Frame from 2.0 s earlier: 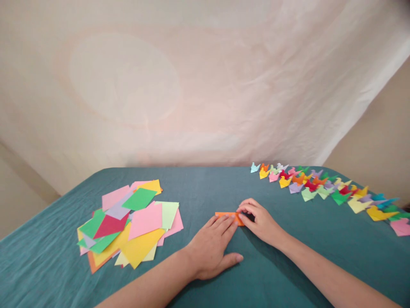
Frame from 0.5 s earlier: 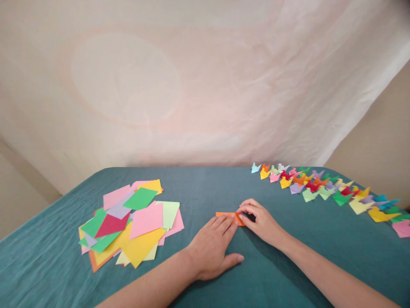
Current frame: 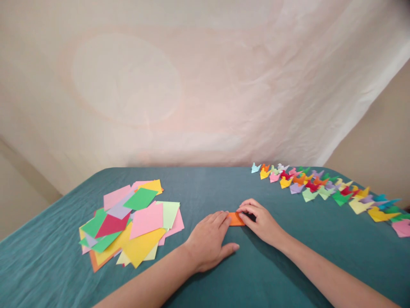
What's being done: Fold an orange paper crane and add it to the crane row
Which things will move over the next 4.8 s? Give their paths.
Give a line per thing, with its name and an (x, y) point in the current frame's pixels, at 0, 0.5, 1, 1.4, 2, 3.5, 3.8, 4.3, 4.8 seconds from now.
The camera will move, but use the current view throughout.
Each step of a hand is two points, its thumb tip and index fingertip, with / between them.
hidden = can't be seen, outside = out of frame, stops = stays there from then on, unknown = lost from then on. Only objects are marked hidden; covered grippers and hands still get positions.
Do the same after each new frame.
left hand: (239, 247)/(234, 219) (230, 236)/(235, 220) (232, 237)/(234, 220) (232, 237)/(235, 220) (233, 237)/(235, 220) (227, 244)/(221, 230) (225, 243)/(219, 232) (221, 231)/(215, 233) (221, 227)/(218, 228)
right hand: (243, 214)/(237, 214) (241, 225)/(228, 225) (239, 231)/(229, 228) (243, 233)/(231, 228) (250, 227)/(247, 230) (242, 227)/(232, 224) (245, 227)/(233, 225) (248, 223)/(233, 222) (240, 224)/(232, 215)

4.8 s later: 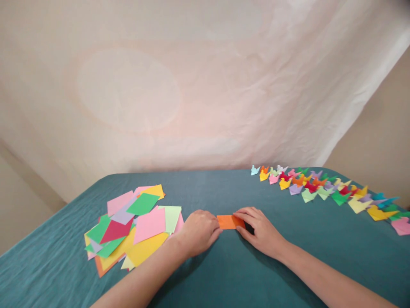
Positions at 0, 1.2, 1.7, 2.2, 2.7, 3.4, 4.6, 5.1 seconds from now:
folded orange origami paper: (230, 222) (231, 221) (232, 220) (235, 215) (239, 207) (237, 214) stops
left hand: (223, 230)/(220, 231) (227, 231)/(224, 214) (226, 222)/(227, 212) (234, 206)/(229, 196) (237, 210)/(233, 202) (237, 210)/(236, 207) stops
right hand: (241, 227)/(233, 217) (238, 229)/(234, 214) (241, 221)/(235, 215) (243, 216)/(240, 220) (246, 210)/(244, 215) (249, 210)/(246, 203) (246, 217)/(242, 208) (246, 217)/(243, 211)

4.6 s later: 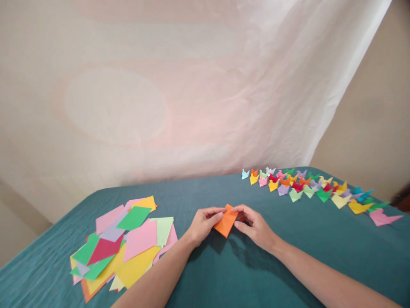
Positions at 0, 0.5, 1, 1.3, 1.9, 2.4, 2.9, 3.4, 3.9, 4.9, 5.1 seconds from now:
left hand: (225, 215)/(228, 212) (226, 218)/(228, 213) (227, 219)/(227, 213) (227, 219)/(227, 214) (228, 222)/(230, 218) (229, 222)/(228, 222) (226, 216)/(226, 219) (228, 217)/(226, 218) (228, 217)/(225, 216) (229, 217)/(229, 220) (229, 217)/(229, 222)
right hand: (236, 223)/(233, 214) (237, 223)/(233, 217) (238, 219)/(233, 215) (238, 219)/(232, 215) (237, 220)/(231, 218) (236, 221)/(230, 221) (237, 220)/(233, 220) (236, 219)/(234, 221) (236, 219)/(236, 214) (237, 221)/(234, 224) (237, 221)/(235, 224)

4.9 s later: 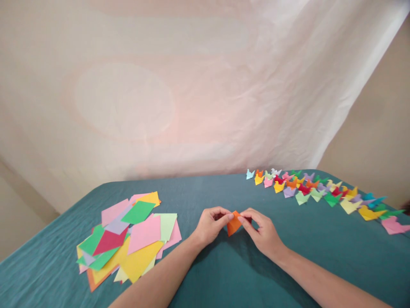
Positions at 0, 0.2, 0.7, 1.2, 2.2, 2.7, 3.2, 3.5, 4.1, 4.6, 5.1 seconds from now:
folded orange origami paper: (234, 222) (234, 222) (238, 217) (238, 218) (234, 217) (240, 216) (237, 220) (238, 215) stops
left hand: (234, 216)/(234, 219) (233, 216)/(233, 221) (235, 216)/(235, 214) (237, 216)/(237, 219) (232, 214)/(232, 218) (236, 217)/(239, 220) (233, 215)/(239, 214) (231, 214)/(237, 209) (235, 218)/(240, 211) (237, 221)/(243, 215) (239, 222)/(243, 216)
right hand: (242, 220)/(239, 223) (242, 220)/(239, 223) (244, 215)/(242, 219) (244, 219)/(244, 223) (242, 218)/(241, 224) (243, 219)/(240, 218) (242, 218)/(241, 220) (245, 212)/(243, 214) (244, 214)/(243, 215) (243, 216)/(241, 216) (244, 218)/(238, 215)

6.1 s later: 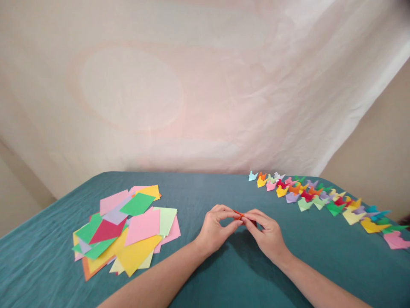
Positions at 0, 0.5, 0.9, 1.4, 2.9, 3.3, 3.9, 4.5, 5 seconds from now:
folded orange origami paper: (241, 217) (240, 220) (238, 221) (237, 220) (231, 224) stops
left hand: (241, 222)/(243, 219) (240, 224)/(241, 222) (237, 223)/(239, 226) (236, 222)/(235, 223) (226, 219)/(228, 220) (228, 220)/(233, 217) stops
right hand: (245, 220)/(240, 221) (245, 219)/(241, 222) (243, 219)/(238, 222) (241, 220)/(237, 227) (238, 223)/(235, 219) (238, 222)/(234, 221) (238, 224)/(228, 222) (239, 227)/(227, 223) (244, 231)/(227, 228)

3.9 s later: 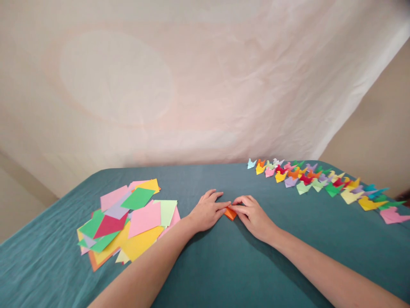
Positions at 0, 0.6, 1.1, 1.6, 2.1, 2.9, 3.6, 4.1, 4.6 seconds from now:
left hand: (226, 210)/(232, 204) (226, 209)/(232, 204) (226, 210)/(232, 204) (226, 210)/(231, 204) (226, 212)/(231, 204) (231, 224)/(231, 203) (231, 225)/(231, 203) unknown
right hand: (237, 210)/(227, 209) (238, 213)/(226, 210) (243, 217)/(227, 215) (250, 223)/(229, 219) (256, 226)/(230, 223) (253, 223)/(233, 225) (256, 227)/(236, 227) (239, 216)/(231, 214) (238, 215)/(230, 212)

